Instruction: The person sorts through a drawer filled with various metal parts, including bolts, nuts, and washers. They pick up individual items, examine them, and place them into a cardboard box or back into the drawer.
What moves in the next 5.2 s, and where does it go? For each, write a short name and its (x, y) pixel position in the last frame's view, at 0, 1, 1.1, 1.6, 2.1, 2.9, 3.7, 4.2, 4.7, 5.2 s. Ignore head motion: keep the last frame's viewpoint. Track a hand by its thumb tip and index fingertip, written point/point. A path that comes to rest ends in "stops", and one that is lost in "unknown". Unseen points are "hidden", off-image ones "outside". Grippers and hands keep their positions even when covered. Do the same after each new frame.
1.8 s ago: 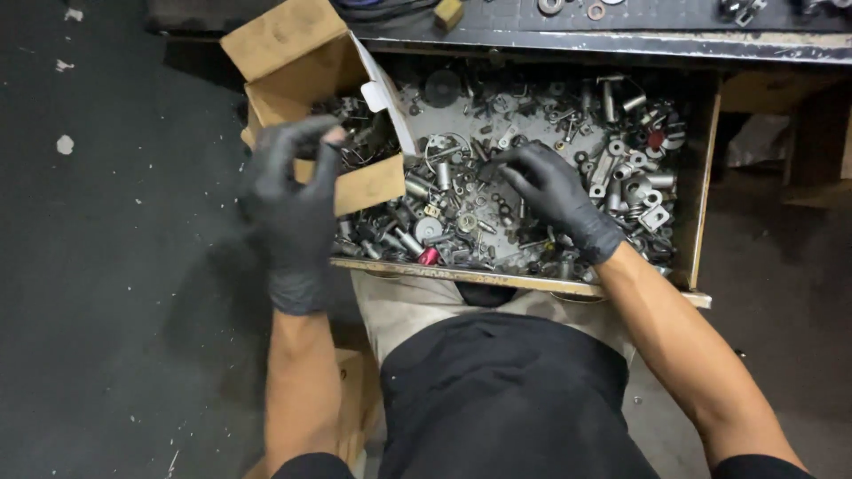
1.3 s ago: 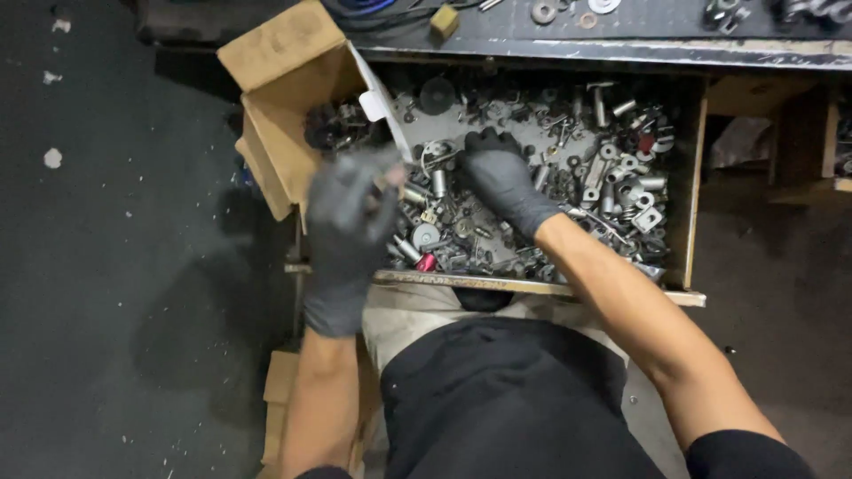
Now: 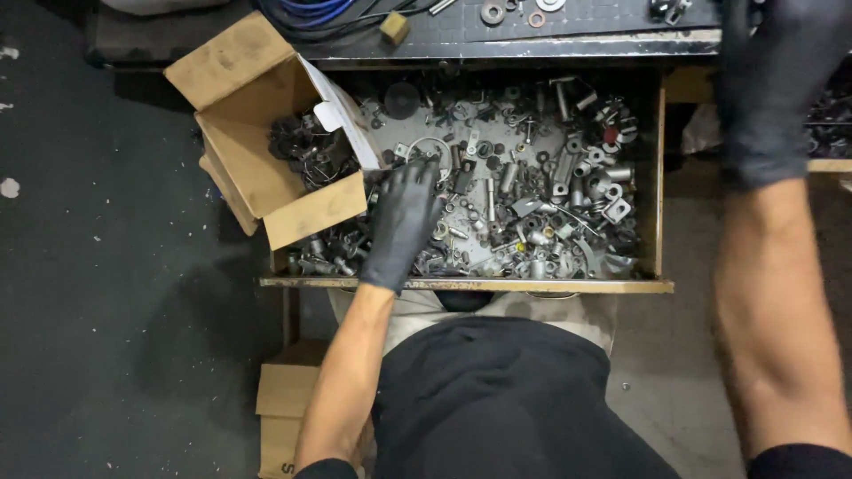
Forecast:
small round metal bushing: hidden (448, 155) (476, 172) (585, 218) (745, 286) (644, 300) (589, 317) hidden hidden hidden
left hand: (442, 197)/(433, 165) (448, 248)/(457, 236) (443, 241)/(451, 227) (425, 208)/(433, 191) (433, 214)/(433, 192) (592, 305)/(599, 276) (571, 335)/(574, 323) (606, 249)/(605, 210) (470, 204)/(467, 176) (459, 178)/(455, 166)

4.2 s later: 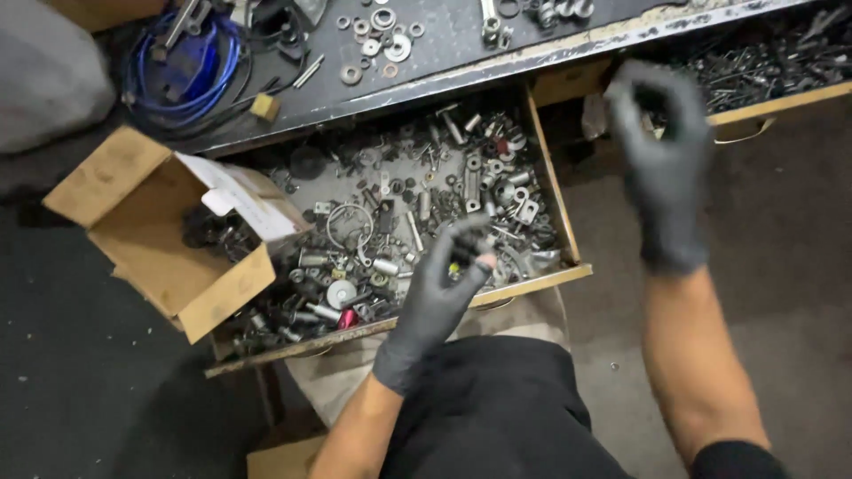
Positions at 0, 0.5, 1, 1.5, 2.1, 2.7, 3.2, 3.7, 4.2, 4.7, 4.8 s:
dark flat metal strip: (385, 217) (385, 217) (385, 217) (385, 217) (422, 213) (423, 245) (465, 221) hidden hidden hidden hidden
left hand: (495, 260)/(488, 224) (388, 245)/(380, 219) (380, 220)/(373, 211) (340, 286)/(318, 277) (394, 238)/(366, 203) (424, 280)/(393, 206) (484, 287)/(480, 241) (588, 300)/(592, 260) (479, 290)/(461, 255) (445, 306)/(435, 288) (442, 300)/(433, 276)
right hand: (615, 88)/(629, 75) (562, 64)/(557, 53) (435, 173)/(425, 166) (392, 209)/(382, 194) (410, 210)/(407, 200) (422, 238)/(423, 220) (501, 213)/(501, 195) (759, 93)/(767, 55) (540, 170)/(532, 157) (478, 206)/(471, 174) (468, 202)/(472, 173)

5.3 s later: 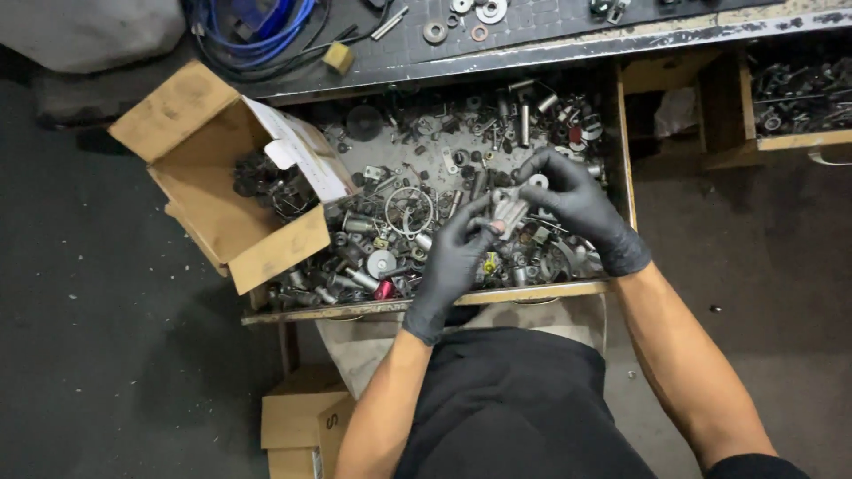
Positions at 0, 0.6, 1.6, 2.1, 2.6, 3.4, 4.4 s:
large wire ring clamp: (409, 210) (409, 210) (397, 196) (396, 199) stops
silver connecting rod: (513, 209) (455, 223) (345, 236) stops
left hand: (506, 225)/(495, 187) (446, 244)/(431, 217) (431, 253)/(441, 215) (450, 231)/(444, 195) (489, 267)/(494, 227) (459, 234)/(466, 192) (502, 211)/(495, 200)
right hand: (519, 190)/(516, 172) (530, 152)/(521, 147) (536, 149)/(525, 140) (540, 148)/(531, 139) (543, 148)/(534, 140) (546, 143)/(537, 139) (538, 160)/(525, 150)

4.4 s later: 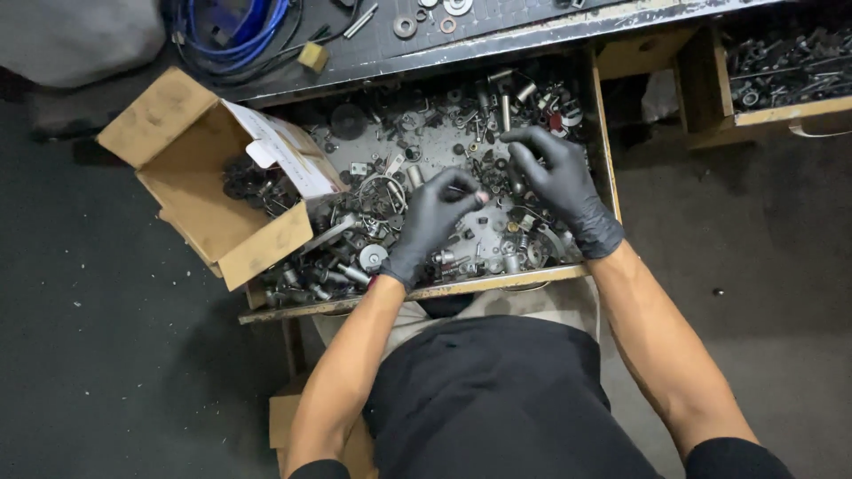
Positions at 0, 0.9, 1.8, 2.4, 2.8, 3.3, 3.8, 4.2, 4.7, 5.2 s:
small metal ring: (481, 198) (479, 196) (543, 144) (461, 203) hidden hidden hidden hidden hidden hidden
left hand: (484, 199)/(476, 188) (471, 177)/(474, 168) (527, 156)/(527, 131) (457, 189)/(468, 175) (442, 230)/(440, 205) (445, 241)/(435, 218) (390, 245)/(396, 224) (403, 229)/(416, 208) (418, 248)/(419, 232) (403, 246)/(398, 232)
right hand: (513, 145)/(500, 136) (493, 205)/(497, 190) (713, 20)/(713, 1) outside (558, 71)/(552, 59) (464, 189)/(463, 182) (295, 162)/(258, 129) (437, 136)/(422, 119) (389, 156)/(390, 145) (366, 157)/(362, 137)

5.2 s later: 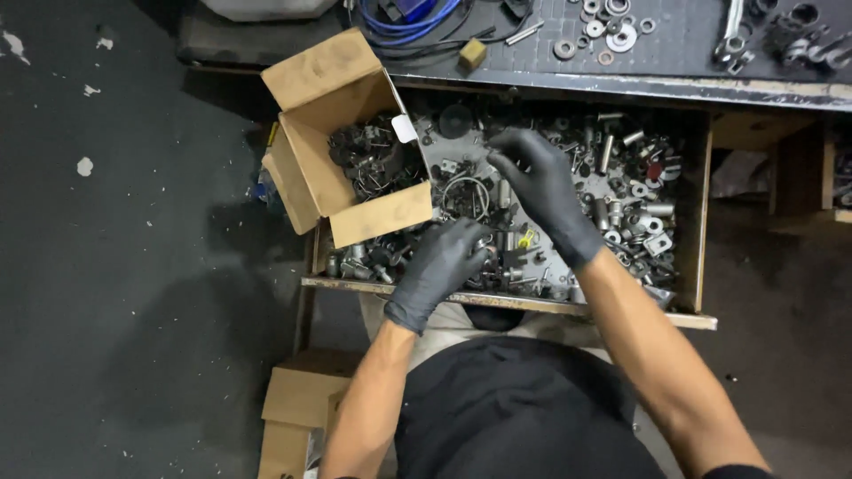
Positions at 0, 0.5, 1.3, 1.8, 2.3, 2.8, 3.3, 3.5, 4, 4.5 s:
silver cylindrical pin: hidden hidden hidden (530, 248) (565, 214) hidden hidden hidden hidden hidden
left hand: (488, 251)/(487, 238) (467, 250)/(474, 228) (474, 274)/(469, 256) (500, 272)/(507, 237) (501, 273)/(497, 258) (479, 249)/(473, 245) (455, 262)/(453, 247) (425, 250)/(408, 239) (489, 243)/(492, 229) (563, 256)/(562, 228)
right hand: (487, 160)/(491, 140) (483, 119)/(485, 98) (575, 198)/(573, 189) (538, 265)/(537, 244) (563, 231)/(562, 217) (527, 250)/(517, 236) (527, 233)/(520, 220) (508, 242)/(505, 231) (511, 240)/(511, 229) (560, 254)/(557, 239)

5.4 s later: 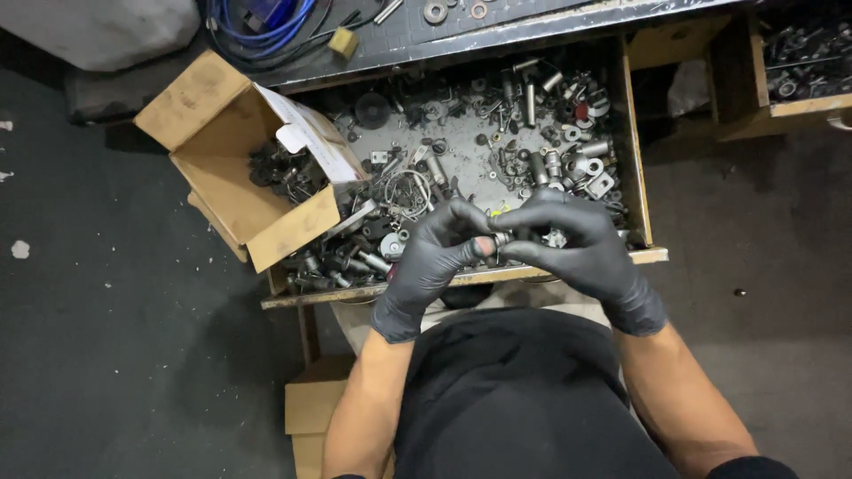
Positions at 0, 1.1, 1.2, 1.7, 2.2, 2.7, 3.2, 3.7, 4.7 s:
large wire ring clamp: (407, 193) (407, 193) (407, 193) (407, 193) (407, 193) (403, 193) (413, 213) (416, 221) (421, 239)
left hand: (497, 242)/(490, 224) (448, 197)/(444, 166) (445, 198)/(442, 165) (410, 229)/(417, 208) (410, 227)/(416, 206) (430, 233)/(407, 194) (428, 257)/(423, 234) (422, 266)/(419, 250) (411, 255)/(401, 260)
right hand: (499, 254)/(498, 218) (589, 75)/(577, 60) (576, 83)/(563, 71) (552, 94)/(539, 87) (542, 102)/(535, 97) (546, 104)/(539, 98) (440, 195)/(428, 187) (450, 169)/(444, 162) (431, 194)/(436, 191)

